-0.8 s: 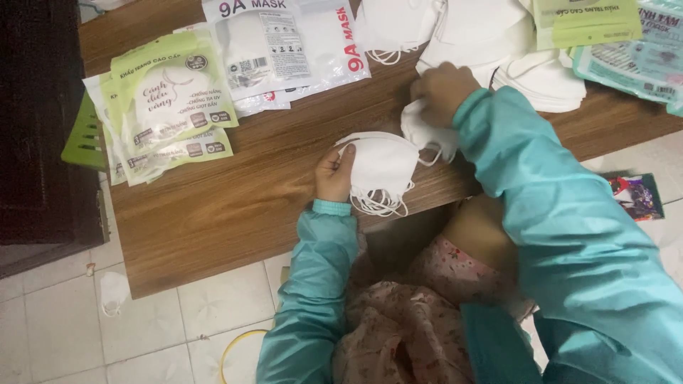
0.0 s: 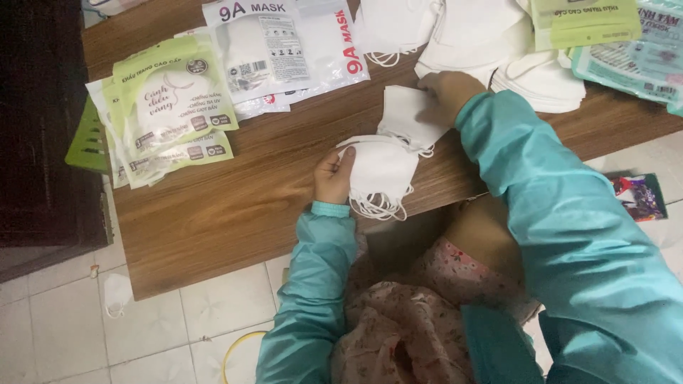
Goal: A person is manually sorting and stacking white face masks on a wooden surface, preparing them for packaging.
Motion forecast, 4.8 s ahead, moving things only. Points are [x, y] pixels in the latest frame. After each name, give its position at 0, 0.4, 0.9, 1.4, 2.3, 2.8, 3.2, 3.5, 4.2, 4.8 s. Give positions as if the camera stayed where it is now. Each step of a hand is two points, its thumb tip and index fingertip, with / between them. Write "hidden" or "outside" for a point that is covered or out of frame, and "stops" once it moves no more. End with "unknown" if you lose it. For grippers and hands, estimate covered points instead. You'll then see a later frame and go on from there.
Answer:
stack of white face masks: [380, 171] [370, 166] [376, 166] [376, 168] [355, 164] [369, 166] [374, 168] stops
white folded face mask: [457, 60] [456, 63] [415, 96] [375, 153] [355, 154] [369, 159] [374, 160] [373, 160] hidden hidden
white folded face mask: hidden hidden hidden [454, 69] [454, 69] [453, 66] [454, 66] [422, 97] [376, 157] [376, 126]
left hand: [351, 153]/[353, 147] [333, 149]/[336, 147] [343, 152]/[342, 150] [331, 150]/[339, 147] [314, 152]/[324, 142] [331, 152]/[337, 149] [338, 152]/[343, 149] [338, 153]/[342, 150] [332, 148]/[339, 147] [332, 148]/[342, 148]
right hand: [425, 120]/[421, 86] [432, 115]/[424, 101] [434, 90]/[423, 66] [386, 144]/[382, 130] [422, 106]/[420, 100] [431, 116]/[431, 90] [435, 120]/[428, 99] [430, 79]/[429, 65] [381, 138]/[383, 132] [386, 107]/[383, 106]

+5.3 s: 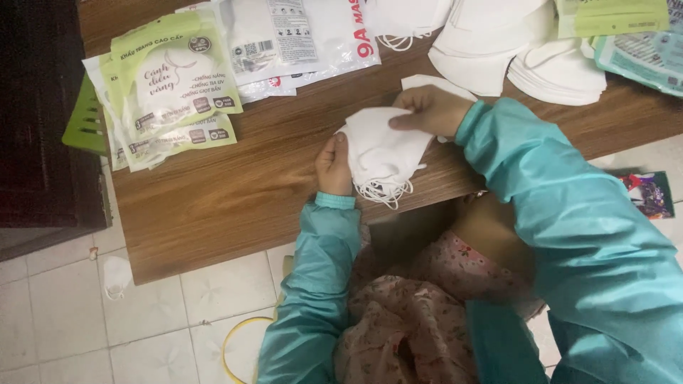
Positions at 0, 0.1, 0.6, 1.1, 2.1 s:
white folded face mask: [470, 65] [470, 65] [470, 65] [469, 57] [402, 127]
left hand: [336, 137]/[346, 135] [337, 136]/[348, 134] [347, 138]/[350, 134] [349, 141]/[351, 135] [352, 143]/[353, 136]
right hand: [395, 125]/[395, 122] [392, 129]/[392, 125] [388, 130]/[391, 126] [434, 105]/[437, 76] [401, 117]/[402, 108]

